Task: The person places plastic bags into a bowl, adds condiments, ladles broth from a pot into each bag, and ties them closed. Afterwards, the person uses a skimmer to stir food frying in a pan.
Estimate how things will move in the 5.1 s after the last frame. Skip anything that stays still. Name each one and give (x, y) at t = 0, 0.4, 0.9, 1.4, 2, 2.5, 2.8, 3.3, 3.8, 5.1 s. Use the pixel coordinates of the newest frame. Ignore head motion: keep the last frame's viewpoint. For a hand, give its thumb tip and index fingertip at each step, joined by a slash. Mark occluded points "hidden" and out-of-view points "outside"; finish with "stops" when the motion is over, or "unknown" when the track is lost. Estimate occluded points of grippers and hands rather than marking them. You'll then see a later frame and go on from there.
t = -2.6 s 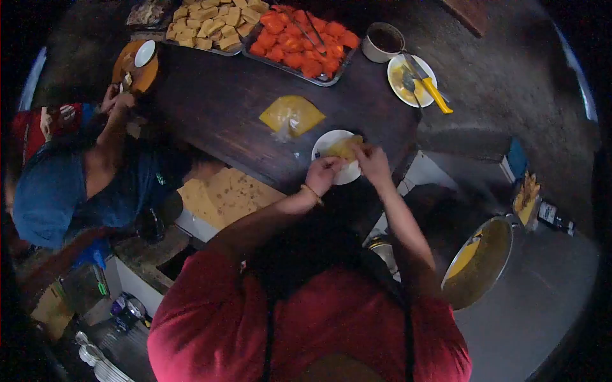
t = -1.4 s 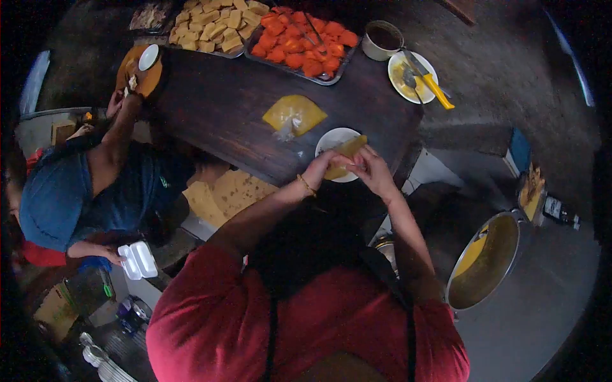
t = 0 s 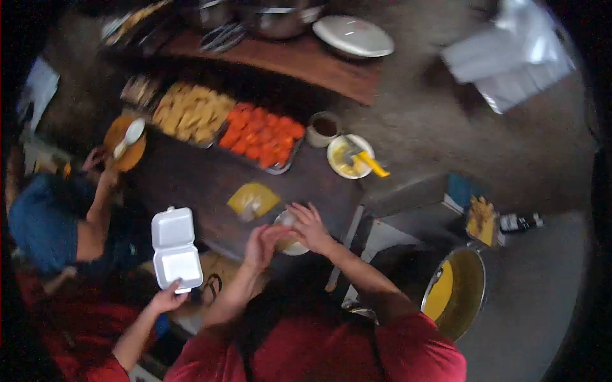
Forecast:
clear plastic bag for broth: (288, 235) (250, 195) (244, 186) (248, 194) (248, 194) (248, 194) (248, 194) (248, 194) hidden hidden
clear plastic bag for broth: hidden hidden hidden hidden (377, 188) (334, 255) (315, 259) (296, 257) (320, 258) (310, 264)
left hand: (263, 226)/(280, 225) (220, 183)/(237, 177) (236, 181)/(243, 179) (260, 201)/(262, 192) (368, 209)/(360, 184) (325, 252)/(315, 234) (317, 238)/(317, 228) (264, 252)/(260, 242) (306, 252)/(307, 253) (297, 251)/(297, 254)
right hand: (295, 228)/(292, 213) (503, 100)/(506, 98) (501, 80)/(499, 77) (506, 74)/(507, 75) (353, 241)/(349, 235) (313, 284)/(311, 278) (346, 238)/(348, 234) (320, 217)/(318, 220) (309, 225)/(312, 223) (292, 261)/(294, 261)

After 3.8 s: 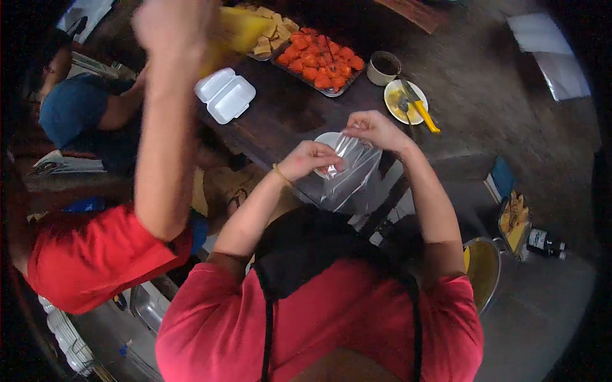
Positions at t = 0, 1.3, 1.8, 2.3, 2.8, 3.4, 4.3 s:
white bowl with blue pattern: (332, 154) (332, 154) (332, 154) (344, 160) (370, 150) (353, 127) (420, 147)
clear plastic bag for broth: (350, 172) (337, 176) (306, 116) (312, 111) (371, 140) (354, 126) (410, 146)
left hand: (337, 161)/(338, 164) (329, 159)/(327, 164) (257, 129)/(264, 121) (292, 135)/(306, 106) (366, 184)/(396, 169) (341, 139)/(342, 136) (395, 118)/(406, 135)
right hand: (348, 132)/(351, 133) (320, 167)/(322, 169) (333, 116)/(344, 116) (363, 167)/(370, 160) (387, 170)/(397, 159) (364, 151)/(369, 148) (428, 173)/(443, 158)

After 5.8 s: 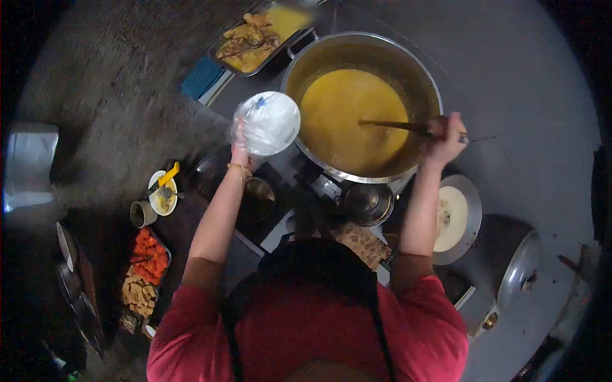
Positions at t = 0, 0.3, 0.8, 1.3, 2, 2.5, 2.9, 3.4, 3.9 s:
white bowl with blue pattern: (268, 123) (279, 112) (326, 95) (320, 74) (308, 109) (326, 90) (297, 105) (308, 109) (307, 114)
clear plastic bag for broth: (265, 124) (276, 113) (324, 95) (317, 76) (305, 108) (323, 91) (294, 105) (305, 110) (305, 115)
long-handled metal ladle: (397, 125) (406, 136) (455, 129) (438, 162) (440, 130) (457, 125) (390, 145) (435, 124) (436, 117)
left hand: (237, 117)/(253, 115) (248, 103)/(263, 107) (305, 90)/(313, 104) (283, 72)/(303, 76) (282, 102)/(287, 111) (292, 85)/(307, 86) (259, 98)/(272, 100) (278, 103)/(290, 107) (267, 114)/(295, 105)
right hand: (453, 119)/(448, 132) (521, 188)/(503, 203) (566, 303)/(548, 304) (506, 264)/(491, 259) (553, 279)/(533, 283) (528, 340)/(517, 323) (496, 157)/(481, 177) (554, 286)/(534, 288) (556, 278)/(534, 283)

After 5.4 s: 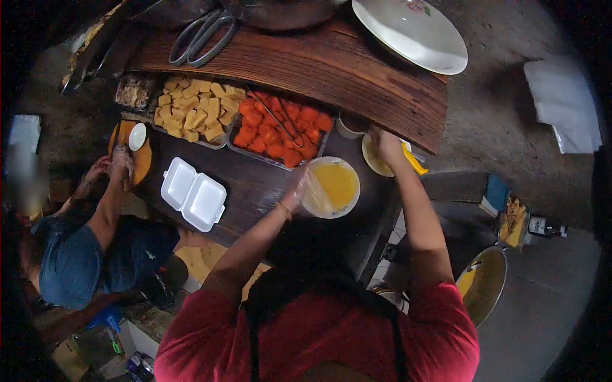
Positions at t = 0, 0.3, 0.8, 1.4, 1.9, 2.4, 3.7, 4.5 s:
white bowl with blue pattern: (331, 187) (332, 179) (334, 171) (347, 219) (337, 235) (327, 218) stops
clear plastic bag for broth: (329, 187) (331, 178) (332, 170) (345, 218) (340, 245) (343, 234) (321, 227) (333, 226)
metal spoon: (373, 134) (381, 142) (387, 165) (387, 156) stops
left hand: (305, 169)/(313, 167) (306, 168)/(309, 162) (311, 156)/(312, 151) (352, 194)/(355, 187) (326, 215)/(335, 225) (342, 237)/(328, 216) (345, 229)/(346, 219) (331, 240)/(333, 238)
right hand: (375, 129)/(379, 125) (381, 132)/(387, 129) (393, 169)/(392, 165) (345, 172)/(341, 175) (357, 237)/(358, 238) (348, 199)/(349, 208) (332, 234)/(323, 227) (320, 218)/(326, 215)

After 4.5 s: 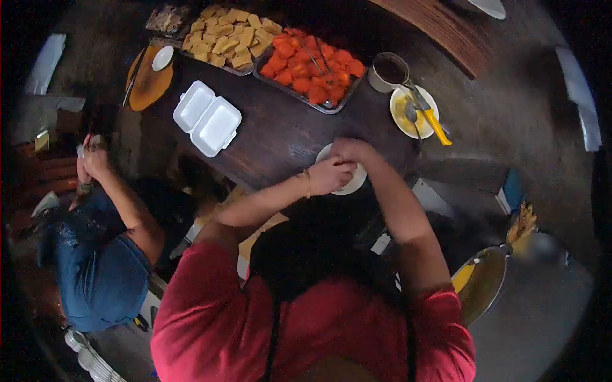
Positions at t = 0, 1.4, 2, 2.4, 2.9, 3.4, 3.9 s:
clear plastic bag for broth: (344, 167) (343, 188) (350, 165) (290, 141) (287, 157) stops
clear plastic bag for broth: hidden hidden hidden hidden hidden (463, 186) (385, 197)
left hand: (339, 183)/(342, 181) (335, 176)/(342, 175) (286, 136)/(319, 139) (261, 129)/(282, 128) (306, 134)/(306, 116) (434, 190)/(439, 179) (377, 166)/(383, 156)
right hand: (331, 159)/(338, 159) (351, 188)/(350, 176) (512, 138)/(514, 137) unknown

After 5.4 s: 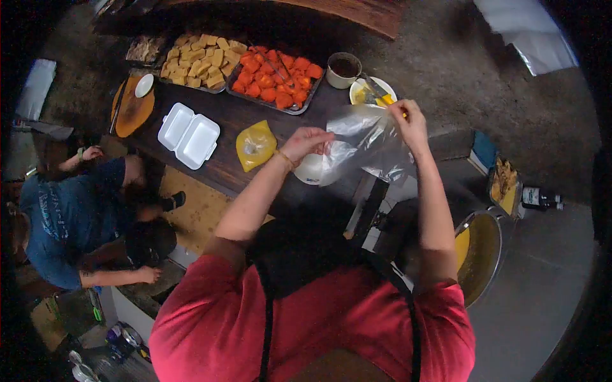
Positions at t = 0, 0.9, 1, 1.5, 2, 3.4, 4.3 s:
white bowl with blue pattern: (315, 163) (315, 163) (315, 163) (315, 163) (387, 160) (356, 138) (356, 151)
clear plastic bag for broth: (366, 145) (340, 167) (333, 162) (308, 126) (327, 137) (355, 135) (354, 152)
left hand: (331, 138)/(332, 142) (334, 147)/(330, 150) (333, 143)/(330, 147) (268, 128)/(280, 115) (319, 153)/(330, 121) (335, 139)/(339, 143) (350, 141)/(348, 136)
right hand: (393, 108)/(397, 109) (335, 157)/(338, 159) (327, 150)/(328, 152) (334, 128)/(343, 122) (392, 178)/(400, 171) (345, 135)/(353, 130) (468, 192)/(480, 190)

